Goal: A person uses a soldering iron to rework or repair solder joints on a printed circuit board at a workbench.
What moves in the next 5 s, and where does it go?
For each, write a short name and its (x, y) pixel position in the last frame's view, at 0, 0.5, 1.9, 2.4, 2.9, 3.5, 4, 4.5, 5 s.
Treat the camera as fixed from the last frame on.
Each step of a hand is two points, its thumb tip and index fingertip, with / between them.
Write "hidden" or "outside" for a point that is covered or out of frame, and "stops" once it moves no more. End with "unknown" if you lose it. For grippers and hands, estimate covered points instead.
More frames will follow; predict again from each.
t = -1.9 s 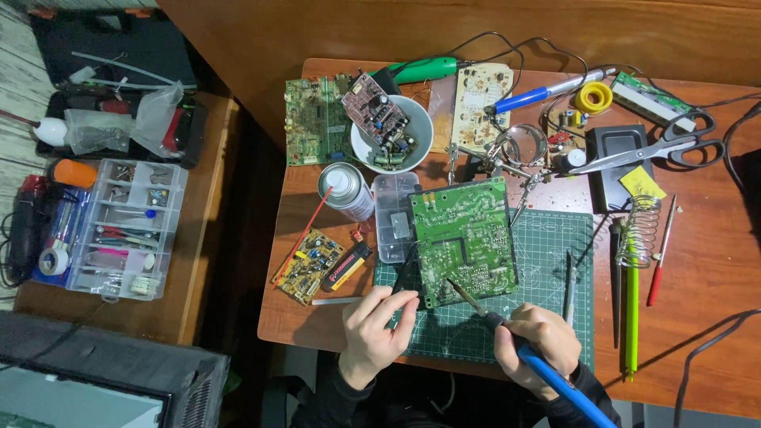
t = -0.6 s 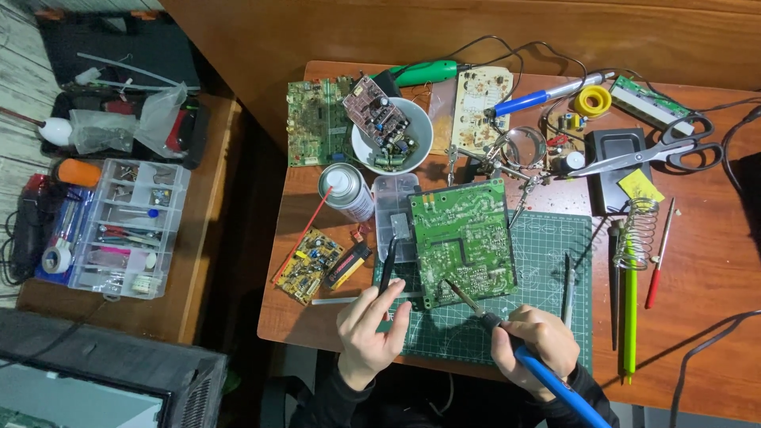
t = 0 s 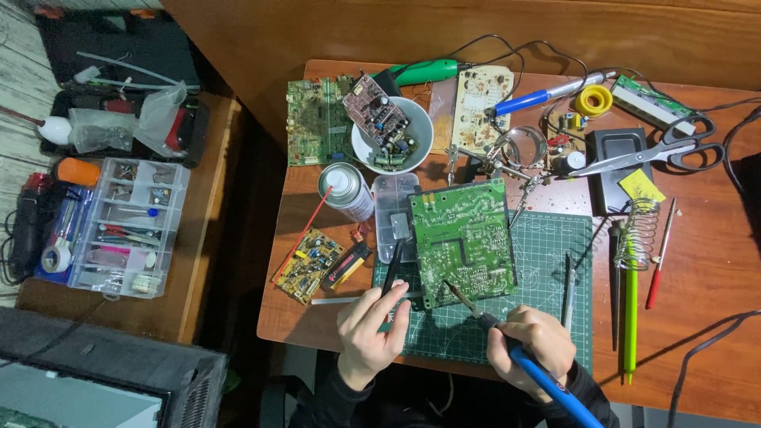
blue-handled soldering iron with black collar: (518, 354) (520, 358) (517, 354) (519, 353) (523, 353) (528, 351) (574, 345) (616, 349) (581, 352)
black tweezers: (390, 277) (392, 281) (391, 282) (395, 283) (394, 285) (393, 293) (405, 332) (429, 333) (443, 327)
left hand: (406, 302)/(406, 286) (411, 305)/(408, 287) (409, 300)/(409, 287) (409, 300)/(411, 287) (409, 301)/(409, 288) (403, 306)/(408, 301) (417, 342)/(387, 363) (438, 340)/(414, 335) (454, 332)/(430, 326)
right hand: (493, 327)/(502, 339) (492, 332)/(501, 340) (493, 329)/(504, 337) (493, 327)/(502, 334) (499, 326)/(507, 336) (511, 321)/(519, 331) (567, 325)/(566, 322) (611, 327)/(611, 326) (563, 327)/(566, 332)

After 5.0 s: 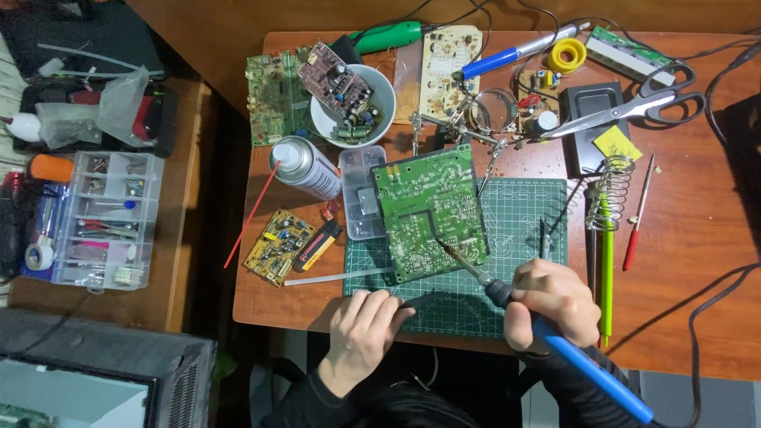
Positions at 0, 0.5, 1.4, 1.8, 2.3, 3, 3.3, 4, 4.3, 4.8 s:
blue-handled soldering iron with black collar: (535, 322) (526, 329) (530, 320) (527, 320) (530, 314) (532, 315) (532, 319) (511, 317) (500, 317) (493, 314)
black tweezers: (407, 306) (413, 307) (421, 307) hidden hidden hidden (389, 294) (384, 277) (385, 273) (385, 271)
left hand: (417, 310)/(395, 305) (434, 314)/(433, 302) (438, 306)/(444, 294) (426, 315)/(449, 295) (434, 311)/(450, 296) (439, 308)/(444, 296) (394, 295)/(395, 283) (383, 279)/(384, 266) stops
right hand: (517, 298)/(521, 303) (512, 324)/(519, 307) (513, 302)/(516, 297) (505, 299)/(510, 293) (508, 294)/(515, 286) (512, 296)/(519, 288) (515, 302)/(519, 295) (493, 300)/(496, 300) (478, 300)/(484, 303) (467, 295)/(472, 299)

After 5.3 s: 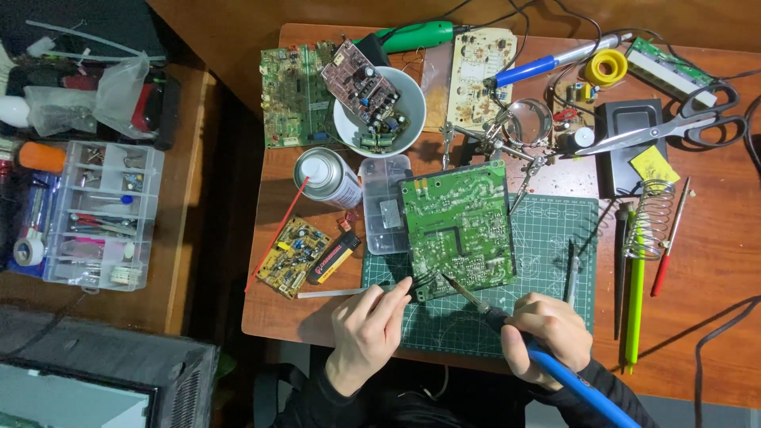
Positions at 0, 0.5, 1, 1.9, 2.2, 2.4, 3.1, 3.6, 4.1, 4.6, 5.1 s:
black tweezers: (409, 289) (409, 291) (407, 290) (401, 293) (396, 292) (397, 292) (395, 293) (395, 292) (395, 292) (387, 292) (386, 291)
left hand: (407, 293)/(409, 279) (408, 297)/(410, 282) (402, 294)/(407, 280) (397, 297)/(402, 279) (393, 297)/(398, 278) (394, 298)/(399, 278) (393, 297)/(398, 279) (393, 298)/(398, 280) (393, 297)/(398, 279) (385, 298)/(392, 279) (382, 296)/(391, 279)

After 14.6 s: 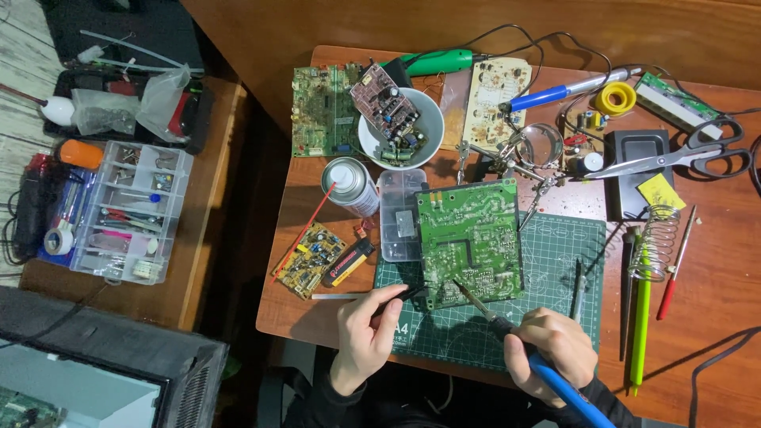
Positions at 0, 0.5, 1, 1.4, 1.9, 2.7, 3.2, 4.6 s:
blue-handled soldering iron with black collar: (533, 359) (531, 372) (539, 369) (545, 376) (546, 355) (644, 373) (632, 369) (541, 358)
black tweezers: (401, 296) (391, 298) (392, 297) (391, 297) (392, 299) (483, 328) (483, 332) (393, 312)
left hand: (396, 302)/(405, 287) (396, 300)/(403, 286) (398, 302)/(402, 287) (402, 302)/(405, 287) (402, 301)/(405, 286) (490, 336)/(474, 338) (494, 342)/(486, 336) (405, 314)/(401, 305)
right hand: (509, 332)/(514, 339) (509, 352)/(510, 360) (513, 341)/(517, 356) (521, 353)/(522, 355) (526, 351)/(552, 325) (658, 412)/(667, 366) (644, 407)/(648, 361) (520, 339)/(531, 341)

